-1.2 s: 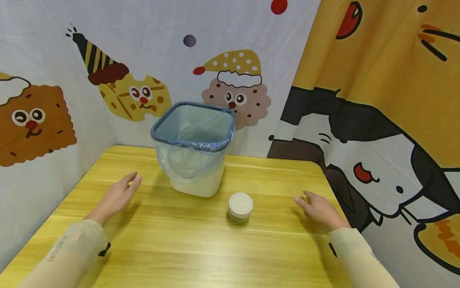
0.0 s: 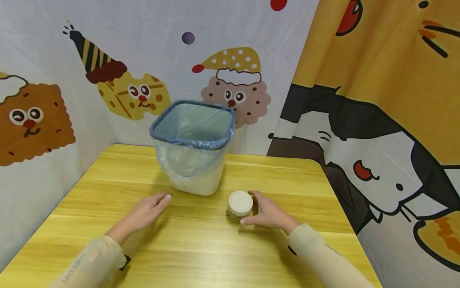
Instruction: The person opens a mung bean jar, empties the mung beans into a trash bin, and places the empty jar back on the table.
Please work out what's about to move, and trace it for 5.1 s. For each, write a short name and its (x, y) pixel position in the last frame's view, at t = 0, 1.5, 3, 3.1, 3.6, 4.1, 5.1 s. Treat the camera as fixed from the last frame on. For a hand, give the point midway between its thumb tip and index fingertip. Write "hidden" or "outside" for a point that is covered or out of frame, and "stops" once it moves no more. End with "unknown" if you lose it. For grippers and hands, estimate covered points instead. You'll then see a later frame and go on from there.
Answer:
small clear jar: (240, 210) (248, 209) (235, 212) (234, 209) (231, 224) (234, 217) (234, 213)
round white jar lid: (241, 201) (245, 194) (231, 199) (229, 196) (229, 211) (230, 206) (229, 202)
left hand: (170, 196) (214, 200) (238, 201) (237, 199) (237, 212) (237, 207) (233, 202)
right hand: (246, 206) (245, 206) (224, 210) (224, 206) (226, 227) (224, 220) (228, 211)

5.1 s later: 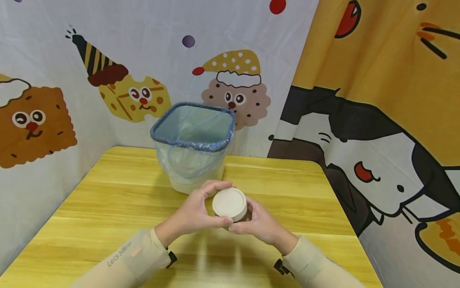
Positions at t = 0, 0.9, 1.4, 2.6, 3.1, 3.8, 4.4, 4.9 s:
small clear jar: (234, 214) (237, 213) (237, 213) (237, 211) (237, 217) (239, 215) (241, 208) (245, 206)
round white jar lid: (229, 203) (231, 204) (231, 203) (233, 202) (232, 209) (234, 207) (228, 197) (214, 196)
left hand: (233, 203) (235, 202) (235, 204) (238, 203) (238, 211) (238, 208) (233, 199) (219, 197)
right hand: (229, 213) (229, 211) (229, 212) (231, 209) (228, 217) (229, 214) (234, 207) (240, 206)

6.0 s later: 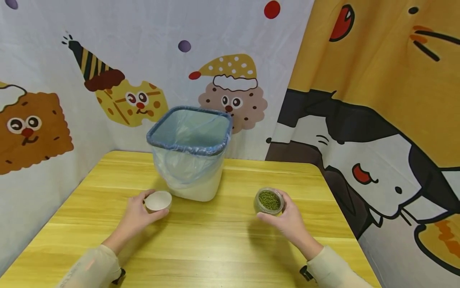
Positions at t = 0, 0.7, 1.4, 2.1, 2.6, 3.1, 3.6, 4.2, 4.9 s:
small clear jar: (269, 202) (277, 203) (279, 202) (282, 178) (279, 154) (253, 112) (231, 108) (227, 110) (227, 110)
round white jar lid: (158, 200) (133, 196) (132, 199) (119, 200) stops
green mung beans: (269, 200) (278, 200) (279, 199) (282, 174) (278, 150) (250, 112) (229, 112) (226, 115) (223, 118)
left hand: (161, 201) (133, 197) (127, 186) (174, 149) (177, 146) (181, 150) (182, 151) stops
right hand: (265, 203) (274, 203) (276, 201) (278, 178) (276, 152) (251, 115) (232, 109) (228, 109) (227, 112)

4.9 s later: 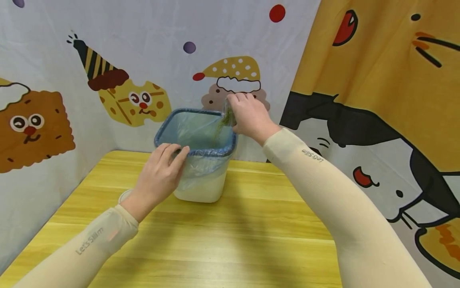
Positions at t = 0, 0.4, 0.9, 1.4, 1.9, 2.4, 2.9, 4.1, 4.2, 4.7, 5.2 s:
small clear jar: (231, 111) (231, 111) (229, 110) (229, 109) (229, 108) (227, 106) (225, 103) (215, 108) (214, 106) (275, 105) (318, 157)
right hand: (231, 113) (232, 113) (230, 111) (230, 111) (230, 111) (226, 98) (224, 98) (205, 114) (206, 111) (275, 106) (319, 155)

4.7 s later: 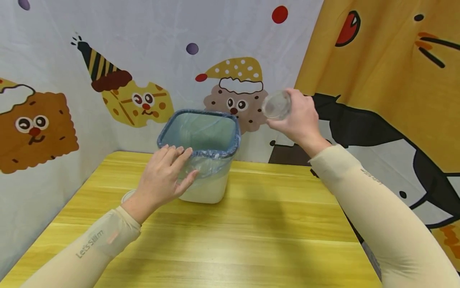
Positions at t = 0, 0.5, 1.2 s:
small clear jar: (277, 106) (321, 157) (304, 189)
right hand: (278, 107) (322, 155) (303, 187)

